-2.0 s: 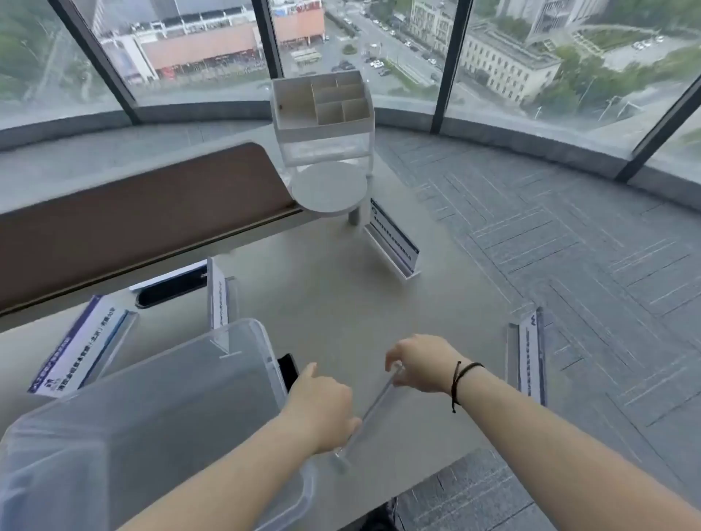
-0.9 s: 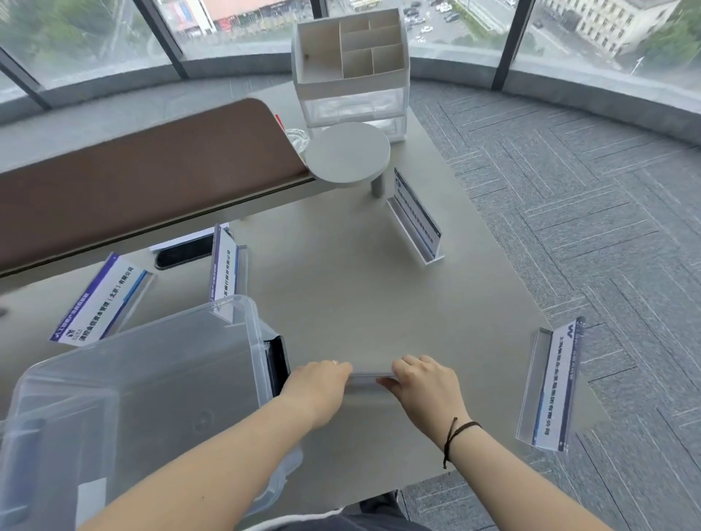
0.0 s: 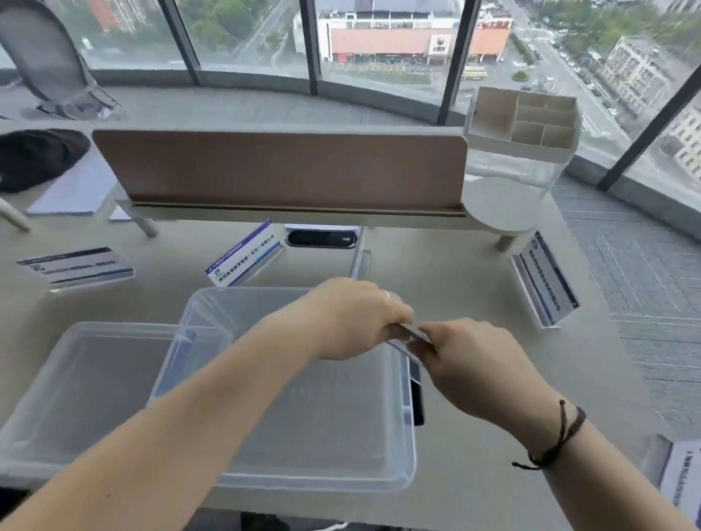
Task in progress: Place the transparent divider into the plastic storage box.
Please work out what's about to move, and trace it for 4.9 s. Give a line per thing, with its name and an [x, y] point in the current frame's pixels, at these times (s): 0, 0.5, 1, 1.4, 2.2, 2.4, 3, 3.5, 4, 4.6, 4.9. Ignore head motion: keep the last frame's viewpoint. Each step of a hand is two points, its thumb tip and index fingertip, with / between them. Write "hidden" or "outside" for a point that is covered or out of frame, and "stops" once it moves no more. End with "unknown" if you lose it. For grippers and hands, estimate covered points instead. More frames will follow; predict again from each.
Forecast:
clear acrylic nameplate stand: [407, 339] [245, 366] [226, 391] [195, 378] [194, 396] stops
clear acrylic nameplate stand: [679, 477] [679, 477] [679, 477] [679, 477] [679, 477] [679, 477] [679, 477] [630, 459] [618, 472] [626, 472] [613, 438]
left hand: [408, 323]/[402, 329] [200, 320]/[209, 297] [178, 335]/[180, 303] [180, 333]/[179, 302] [180, 335]/[192, 307] [240, 327]/[248, 300] [589, 390]/[584, 392] [670, 437]/[674, 416] [618, 441]/[618, 444] [631, 443]/[617, 445] [618, 410]/[597, 410]
right hand: [407, 333]/[436, 355] [257, 360]/[266, 377] [221, 388]/[236, 384] [204, 383]/[199, 383] [195, 363]/[207, 395] [269, 370]/[266, 378] [670, 455]/[692, 453] outside/[688, 508] outside/[700, 501] [697, 507]/outside [682, 470]/[695, 483]

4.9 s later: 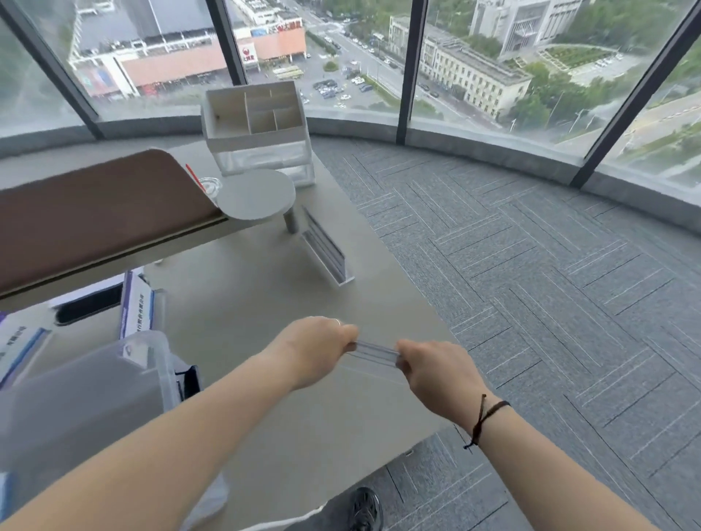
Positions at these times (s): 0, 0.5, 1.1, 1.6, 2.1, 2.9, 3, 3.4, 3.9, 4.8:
clear acrylic nameplate stand: [375, 357] [163, 374] [58, 482] [39, 506] outside outside stops
clear acrylic nameplate stand: [138, 311] [138, 311] [138, 311] [138, 311] [138, 311] [138, 311] [138, 311] [138, 311] [129, 318] [121, 308]
left hand: [351, 338]/[342, 345] [90, 358]/[80, 376] outside outside outside outside outside [51, 332]/[65, 331] [103, 332]/[114, 327] [100, 305]/[100, 309]
right hand: [405, 359]/[411, 364] [136, 384]/[173, 391] [45, 489]/[43, 510] [15, 525]/[31, 511] outside/[20, 496] outside/[10, 491] outside/[15, 469] [106, 292]/[94, 289] [133, 294]/[103, 291] [116, 282]/[128, 283]

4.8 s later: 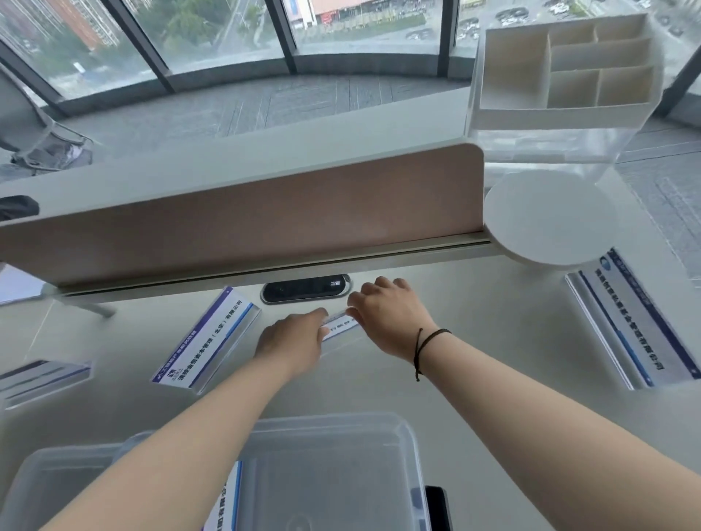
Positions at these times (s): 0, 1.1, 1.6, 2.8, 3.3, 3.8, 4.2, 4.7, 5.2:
clear acrylic nameplate stand: [340, 328] outside outside outside outside stops
clear acrylic nameplate stand: [632, 320] [632, 320] [632, 320] [632, 320] [632, 320] [632, 320] [632, 320] [620, 328] [604, 337]
left hand: [323, 324]/[320, 325] outside/[172, 503] outside/[180, 522] outside/[182, 523] outside [554, 451]/[513, 426] [655, 382]/[603, 363] [651, 323]/[632, 284] [601, 317]/[586, 326]
right hand: [349, 306]/[357, 306] outside outside outside outside [694, 504]/[692, 477] [692, 361]/outside [698, 341]/outside [679, 337]/[692, 339]

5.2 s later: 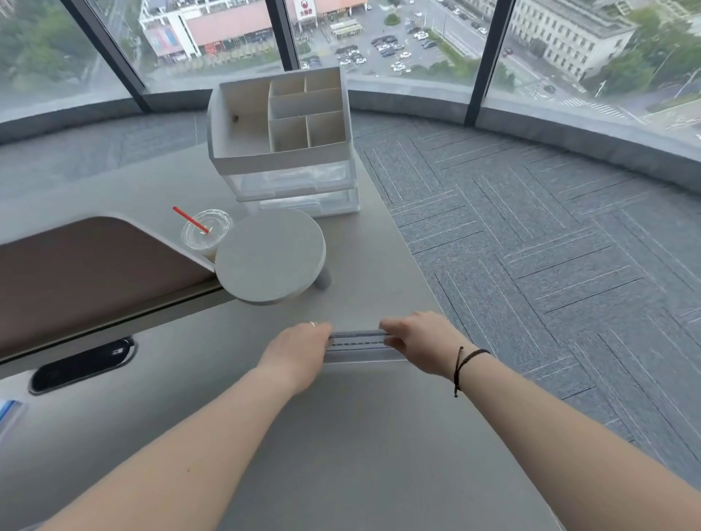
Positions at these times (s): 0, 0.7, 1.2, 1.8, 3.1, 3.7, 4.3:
clear acrylic nameplate stand: [358, 346] [308, 429] outside outside outside outside outside
left hand: [326, 335]/[317, 347] [238, 452]/[235, 455] outside outside outside outside outside
right hand: [387, 338]/[396, 337] [328, 444]/[346, 435] outside outside outside outside outside

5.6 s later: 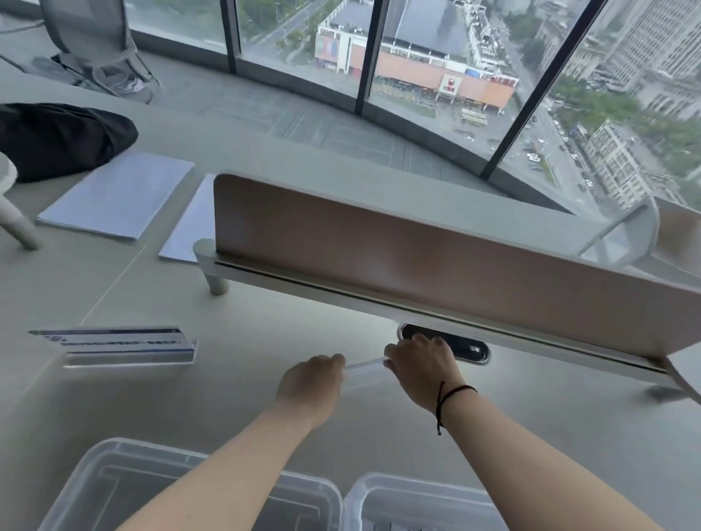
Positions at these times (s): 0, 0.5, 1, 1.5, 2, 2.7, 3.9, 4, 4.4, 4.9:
clear acrylic nameplate stand: [365, 372] [447, 435] outside outside outside outside stops
left hand: [336, 370]/[333, 374] [391, 408]/[393, 424] outside outside outside outside outside outside outside/[221, 473] [51, 363]/[48, 316]
right hand: [388, 354]/[393, 357] [454, 410]/[460, 397] outside outside outside outside outside outside outside/[369, 506] [156, 378]/[164, 333]

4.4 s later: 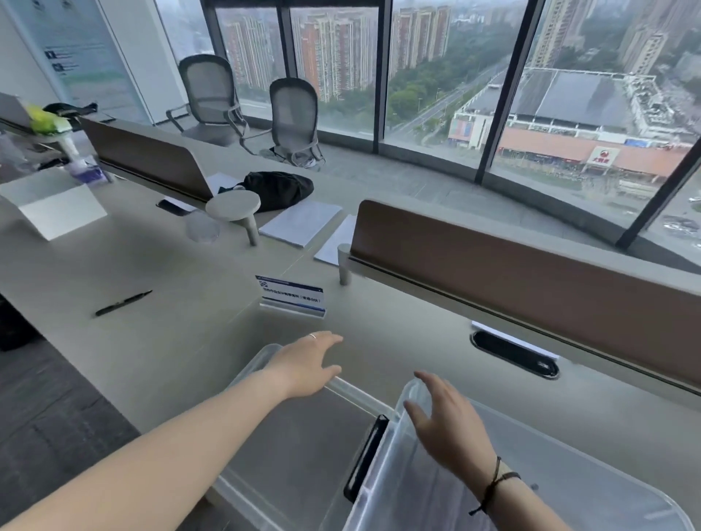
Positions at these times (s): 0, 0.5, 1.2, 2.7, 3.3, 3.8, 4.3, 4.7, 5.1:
clear acrylic nameplate stand: [291, 297] [291, 297] [288, 293] [509, 377] outside outside outside outside outside
left hand: [340, 364]/[342, 333] [271, 283]/[272, 264] [279, 285]/[269, 289] [502, 345]/[487, 339] [636, 517]/[619, 468] outside/[564, 528] outside/[550, 523] outside/[547, 524] outside
right hand: [406, 398]/[415, 366] [315, 297]/[321, 278] [310, 303]/[305, 295] [530, 385]/[543, 406] outside outside outside outside outside

